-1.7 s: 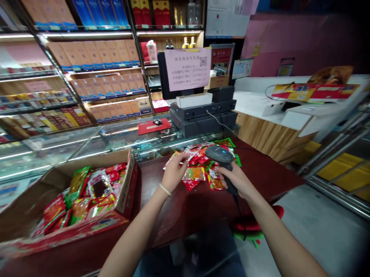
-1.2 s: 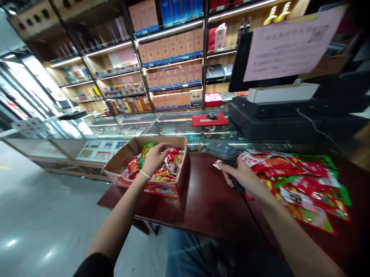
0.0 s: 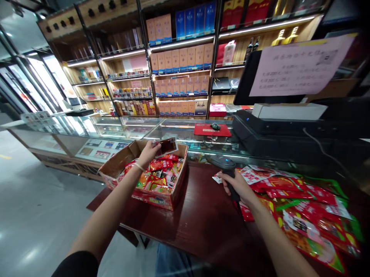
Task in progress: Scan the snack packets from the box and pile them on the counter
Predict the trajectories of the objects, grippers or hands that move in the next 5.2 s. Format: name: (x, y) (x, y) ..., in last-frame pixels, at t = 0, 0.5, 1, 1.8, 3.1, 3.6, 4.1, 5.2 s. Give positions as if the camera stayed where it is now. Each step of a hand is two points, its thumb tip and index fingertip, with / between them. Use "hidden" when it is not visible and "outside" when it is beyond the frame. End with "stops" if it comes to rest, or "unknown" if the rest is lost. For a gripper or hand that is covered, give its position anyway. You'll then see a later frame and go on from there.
handheld barcode scanner: (227, 170) (260, 172) (238, 177) (254, 174) (227, 179) (228, 178) (249, 174) (247, 175)
short white-edged dark snack packet: (168, 145) (212, 163) (204, 168) (218, 176) (213, 176) stops
red snack packet with white stripe: hidden (169, 157) (169, 157) (169, 157) (169, 157) (170, 154) (217, 153) (207, 165)
left hand: (162, 144)/(159, 144) (210, 171)/(206, 165) (204, 169)/(201, 167) (220, 181)/(221, 175) (163, 174)/(164, 164) (167, 156)/(166, 155) (218, 151)/(215, 148) (209, 168)/(203, 166)
right hand: (218, 173)/(224, 176) (251, 173)/(255, 178) (234, 182)/(234, 178) (247, 175)/(252, 179) (220, 184)/(226, 192) (222, 184)/(227, 190) (242, 177)/(245, 182) (242, 180)/(248, 183)

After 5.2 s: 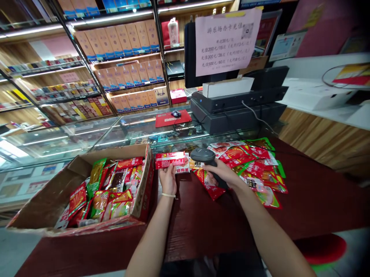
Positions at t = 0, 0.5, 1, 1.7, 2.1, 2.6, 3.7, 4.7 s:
handheld barcode scanner: (206, 160) (224, 150) (220, 148) (162, 151) (162, 152) (176, 142) (202, 135) (347, 143)
red snack packet with white stripe: (171, 160) (195, 155) (197, 158) stops
red snack packet with white stripe: (128, 163) (128, 163) (128, 163) (128, 163) (132, 165) (116, 149) (161, 137) (245, 150)
left hand: (173, 163)/(168, 163) (189, 159)/(193, 155) (186, 156)/(190, 151) (127, 162)/(128, 157) (133, 170)/(133, 164) (118, 145)/(121, 144) (163, 140)/(160, 140) (245, 159)/(251, 152)
right hand: (202, 166)/(209, 167) (219, 154)/(223, 157) (213, 152)/(215, 153) (158, 163)/(161, 157) (157, 162)/(162, 158) (169, 152)/(174, 150) (198, 144)/(203, 142) (328, 147)/(336, 150)

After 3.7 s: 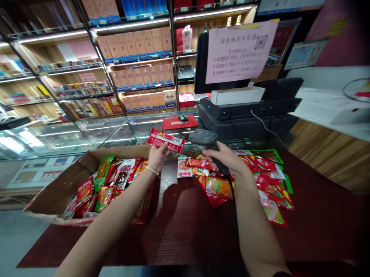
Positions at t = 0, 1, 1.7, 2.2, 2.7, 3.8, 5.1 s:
handheld barcode scanner: (206, 142) (358, 164) (240, 145) (143, 157) (140, 161) (144, 164) (283, 199)
red snack packet with white stripe: (166, 141) (249, 160) hidden hidden hidden hidden hidden
long white packet of brown snack: (123, 174) (123, 174) (123, 174) (123, 174) (123, 173) (99, 156) (226, 176)
left hand: (168, 143)/(165, 142) (249, 169)/(255, 162) (185, 146)/(189, 143) (114, 164)/(115, 163) (125, 183)/(121, 170) (100, 158)/(100, 157) (226, 188)/(223, 182)
right hand: (201, 151)/(207, 149) (337, 166)/(346, 169) (232, 156)/(233, 154) (135, 167)/(143, 165) (132, 171)/(141, 168) (140, 175)/(146, 171) (274, 204)/(281, 207)

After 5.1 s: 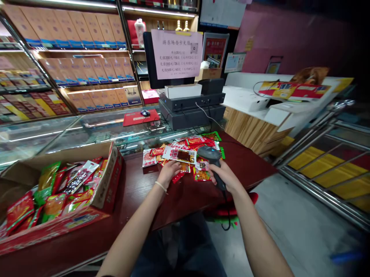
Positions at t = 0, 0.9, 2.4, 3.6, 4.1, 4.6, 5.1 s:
handheld barcode scanner: (211, 159) (144, 166) (152, 158) (173, 166) (167, 172) (166, 174) (207, 161)
long white packet of brown snack: (179, 155) (181, 165) stops
small pink and clear snack packet: hidden (74, 173) (104, 152) (149, 167) (150, 165) (150, 165) (178, 161)
left hand: (181, 164)/(179, 161) (76, 178)/(79, 176) (94, 155)/(96, 154) (148, 171)/(144, 166) (148, 171)/(145, 164) (148, 171)/(145, 163) (174, 166)/(173, 158)
right hand: (206, 164)/(211, 165) (137, 177)/(145, 175) (145, 168)/(152, 168) (168, 174)/(174, 171) (164, 181)/(167, 172) (164, 183)/(167, 179) (202, 168)/(207, 166)

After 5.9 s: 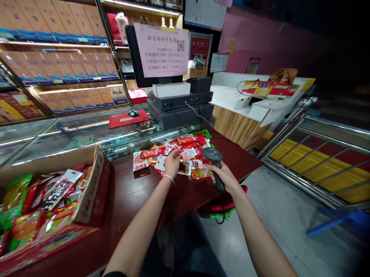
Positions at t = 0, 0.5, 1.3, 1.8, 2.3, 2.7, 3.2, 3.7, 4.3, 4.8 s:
handheld barcode scanner: (214, 159) (155, 152) (89, 183) (108, 174) (157, 158) (167, 160) (166, 158) (167, 160) (159, 173) (160, 174)
orange snack packet with red border: (26, 229) (26, 229) (21, 230) (17, 183) (109, 153) (137, 164) (135, 168) (135, 166) (139, 168) (138, 167)
left hand: (181, 156)/(181, 149) (117, 154)/(116, 144) (26, 225)/(29, 219) outside (105, 167)/(102, 160) (130, 171)/(131, 167) (131, 177)/(131, 166) (129, 174)/(122, 167) (135, 176)/(133, 165) (134, 176)/(131, 166)
right hand: (208, 164)/(213, 165) (149, 162)/(158, 159) (81, 199)/(95, 190) (99, 191)/(115, 183) (151, 167)/(159, 167) (162, 167)/(168, 168) (161, 166)/(167, 167) (161, 168)/(168, 169) (156, 182)/(159, 175) (157, 184)/(161, 179)

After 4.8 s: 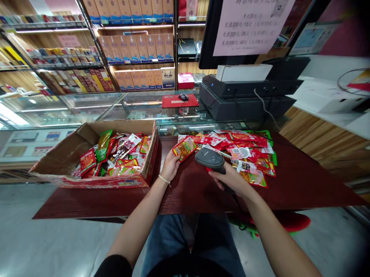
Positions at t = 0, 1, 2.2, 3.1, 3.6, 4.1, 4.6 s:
handheld barcode scanner: (212, 163) (221, 156) (166, 145) (227, 158) (224, 166) (281, 174) outside
orange snack packet with red border: (184, 148) (190, 164) hidden (190, 165) stops
long white packet of brown snack: (127, 146) (127, 146) (125, 142) (183, 146) (179, 148) (215, 151) (297, 172)
left hand: (183, 156)/(181, 146) (186, 164)/(189, 158) (123, 151)/(121, 143) (188, 150)/(183, 147) (183, 151)/(180, 152) (216, 156)/(212, 152) (292, 168)/(296, 164)
right hand: (208, 172)/(211, 168) (214, 164)/(219, 165) (160, 155)/(167, 155) (221, 167)/(225, 162) (220, 174)/(225, 174) (273, 179)/(277, 180) outside

